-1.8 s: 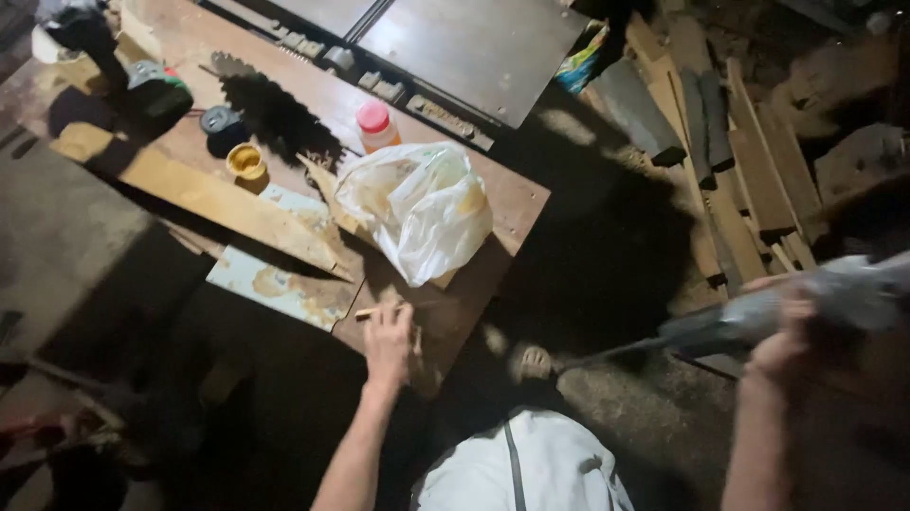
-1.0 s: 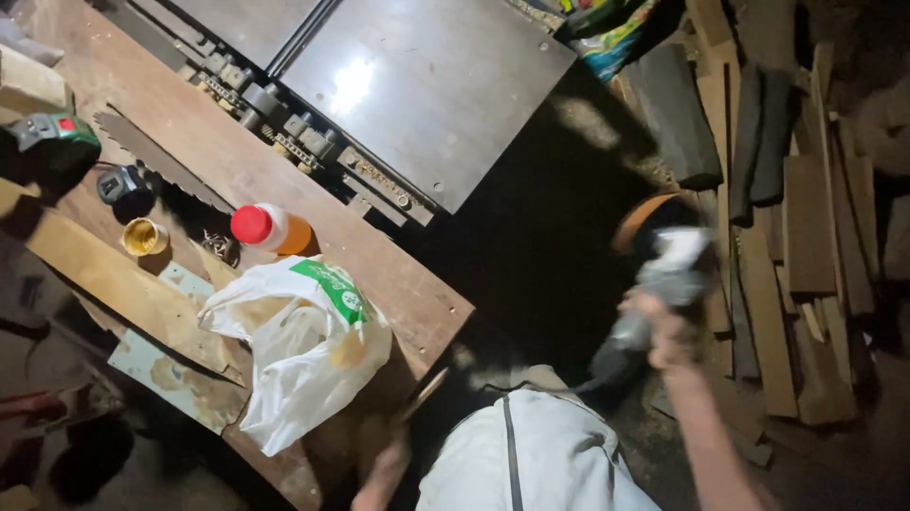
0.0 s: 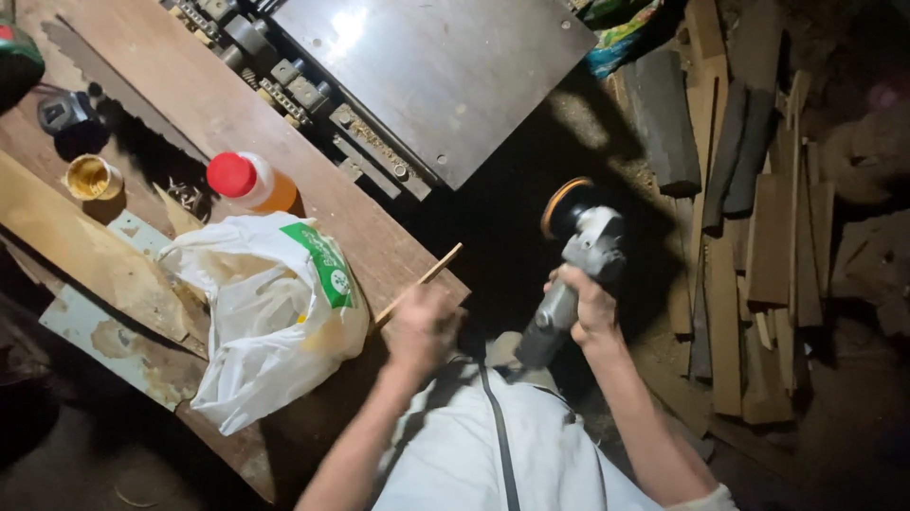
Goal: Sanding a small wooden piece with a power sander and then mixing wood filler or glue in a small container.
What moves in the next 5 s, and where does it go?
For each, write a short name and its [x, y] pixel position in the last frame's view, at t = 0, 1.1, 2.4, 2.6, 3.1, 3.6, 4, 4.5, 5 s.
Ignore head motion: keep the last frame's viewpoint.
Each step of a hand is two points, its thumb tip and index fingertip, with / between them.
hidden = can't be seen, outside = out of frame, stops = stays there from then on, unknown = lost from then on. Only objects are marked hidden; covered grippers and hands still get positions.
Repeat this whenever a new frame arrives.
thin wooden stick: [418, 285] [442, 287] [432, 288] [438, 286] [435, 288] [432, 292] [428, 299] [436, 292] [438, 291]
grey power sander with orange disc: [583, 263] [539, 269] [511, 285] [544, 271] [510, 290] [491, 295] [486, 297] [514, 287] [520, 291]
left hand: [458, 312]/[451, 302] [422, 314]/[425, 294] [418, 300]/[421, 301] [420, 301]/[422, 300] [420, 300]/[423, 300] [421, 303]/[424, 300] [418, 315]/[418, 309] stops
right hand: [559, 261]/[555, 271] [522, 302]/[542, 275] [499, 319]/[529, 295] [523, 302]/[550, 280] [494, 324]/[529, 303] [483, 328]/[512, 306] [481, 329]/[509, 307] [499, 321]/[533, 300] [505, 324]/[536, 302]

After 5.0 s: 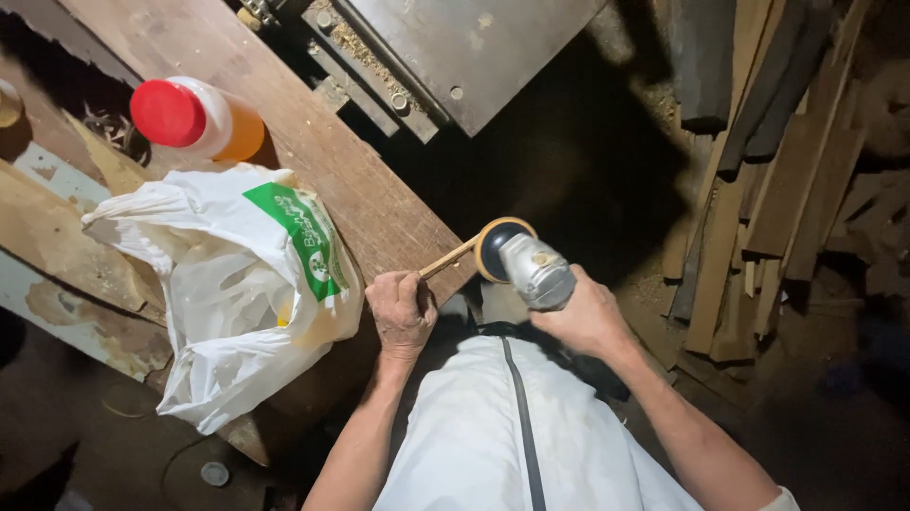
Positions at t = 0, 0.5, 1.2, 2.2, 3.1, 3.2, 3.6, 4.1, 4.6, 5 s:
thin wooden stick: [442, 263] [440, 265] [448, 260] [449, 259] [449, 277] [450, 277] [441, 285] [445, 282] stops
grey power sander with orange disc: [540, 275] [537, 272] [565, 265] [575, 259] [603, 281] [581, 288] [511, 305] [524, 297] [537, 288] [537, 288]
left hand: [415, 286]/[419, 283] [418, 287]/[421, 281] [418, 285]/[422, 284] [419, 284]/[425, 278] [421, 308]/[422, 298] [422, 306]/[421, 301] stops
right hand: [523, 317]/[556, 286] [518, 314]/[554, 286] [544, 308]/[570, 273] [553, 299]/[580, 272] [568, 328]/[597, 291] [556, 338]/[586, 293] [507, 344]/[533, 313] [517, 337]/[543, 307] [526, 333]/[556, 303] [529, 330]/[555, 301]

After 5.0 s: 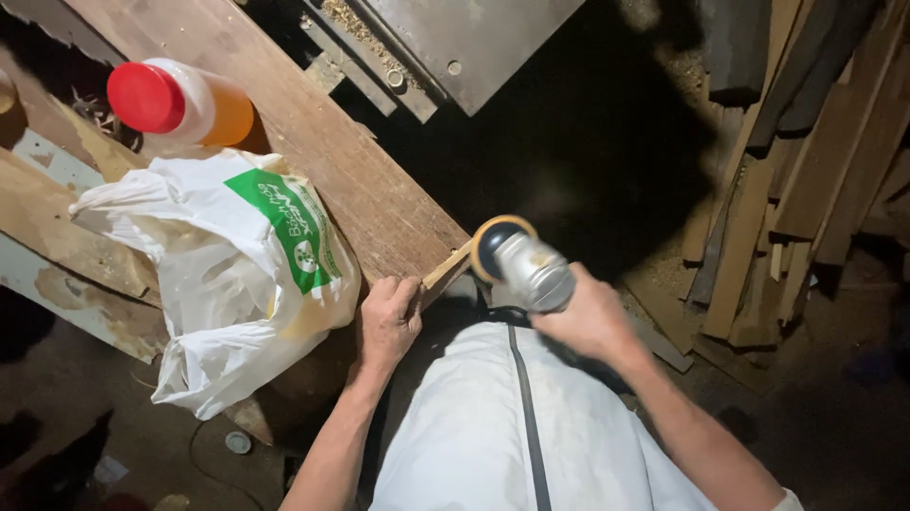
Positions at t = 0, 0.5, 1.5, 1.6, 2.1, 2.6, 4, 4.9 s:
grey power sander with orange disc: [537, 277] [547, 273] [617, 264] [603, 269] [504, 306] [596, 266] [596, 273] [522, 295]
right hand: [527, 321]/[557, 290] [532, 317]/[562, 284] [588, 301]/[605, 276] [572, 316]/[598, 284] [505, 347]/[531, 314] [562, 307]/[600, 274] [568, 316]/[593, 286] [515, 336]/[546, 306]

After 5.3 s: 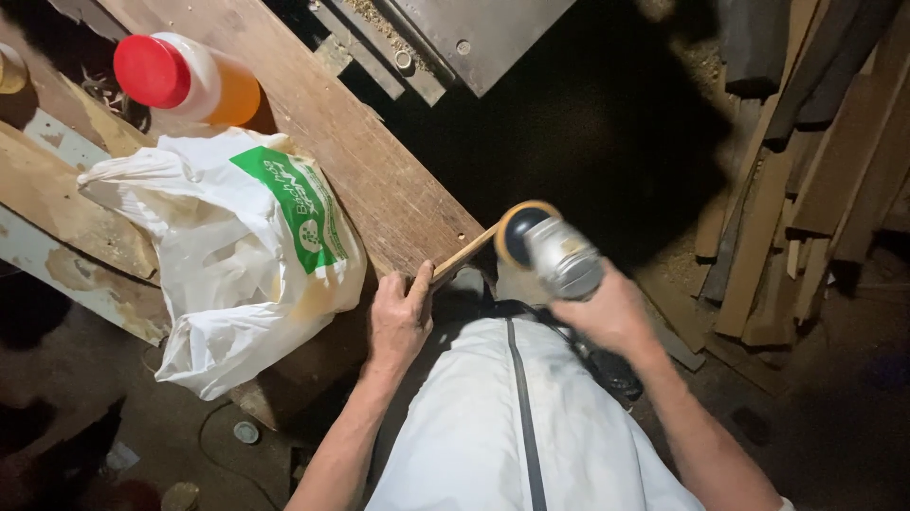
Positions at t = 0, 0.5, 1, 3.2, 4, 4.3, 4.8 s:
thin wooden stick: [455, 261] [455, 260] [421, 259] [421, 259] [421, 259] [439, 258] [489, 260]
grey power sander with orange disc: [564, 264] [555, 267] [677, 228] outside outside outside hidden
left hand: [419, 291]/[428, 269] [418, 289]/[427, 269] [513, 341]/[535, 326] [589, 230]/[576, 209] [430, 270]/[404, 253] [478, 276]/[423, 256] [472, 274]/[482, 274]
right hand: [549, 307]/[579, 278] [536, 313]/[567, 280] [677, 215]/[657, 204] outside outside outside unknown

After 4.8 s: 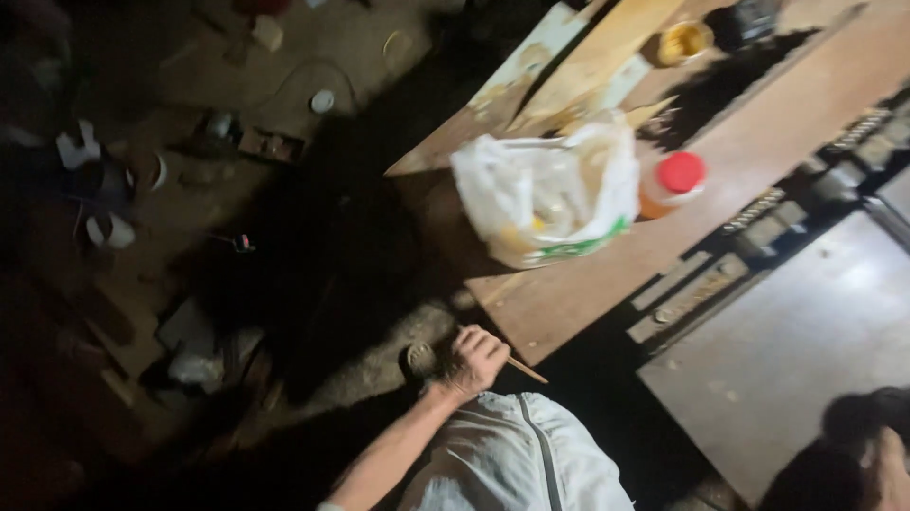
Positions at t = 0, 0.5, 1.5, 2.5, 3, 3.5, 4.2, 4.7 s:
thin wooden stick: [512, 361] [306, 335] [325, 158] outside outside outside outside outside
white plastic bottle of amber glue: [665, 190] [665, 190] [665, 190] [665, 190] [677, 215] [658, 21] outside outside
red bottle cap: [681, 172] [681, 172] [681, 172] [681, 172] [686, 218] [679, 4] outside outside
left hand: [506, 348]/[502, 354] [300, 349]/[306, 349] [326, 154]/[331, 159] outside outside outside outside outside

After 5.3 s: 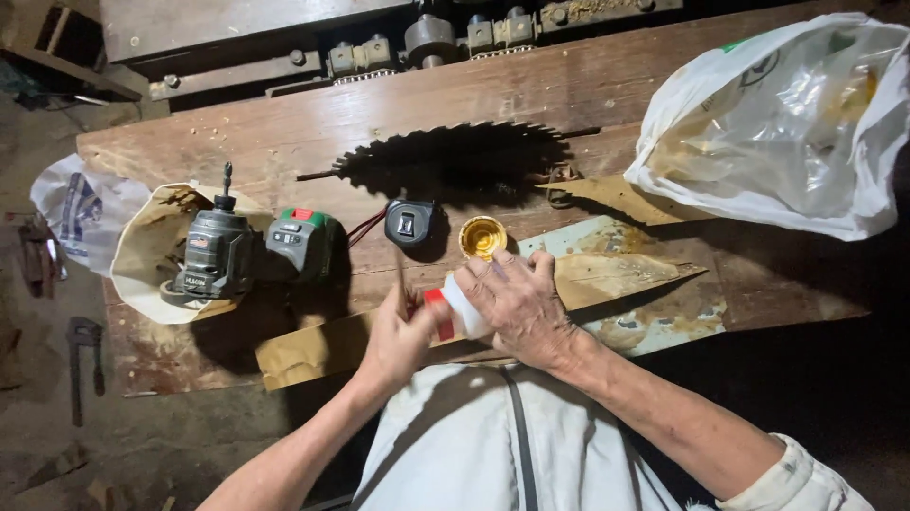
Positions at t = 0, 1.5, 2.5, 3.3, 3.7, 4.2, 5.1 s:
thin wooden stick: [401, 288] [449, 278] [445, 278] [468, 270] [469, 271] [472, 260] [478, 261]
white plastic bottle of amber glue: [476, 299] [526, 243] [517, 237] [524, 247] stops
red bottle cap: [437, 314] [367, 283] stops
left hand: [442, 310]/[429, 311] [439, 308]/[445, 290] [437, 304]/[444, 281] [464, 298]/[469, 274] [463, 293]/[468, 269] [459, 305]/[467, 273] [455, 296]/[462, 271]
right hand: [486, 313]/[452, 271] [543, 278]/[512, 214] [533, 273]/[505, 208] [522, 281]/[527, 215] [515, 282]/[523, 217] [510, 281]/[526, 217] [503, 286]/[527, 218]

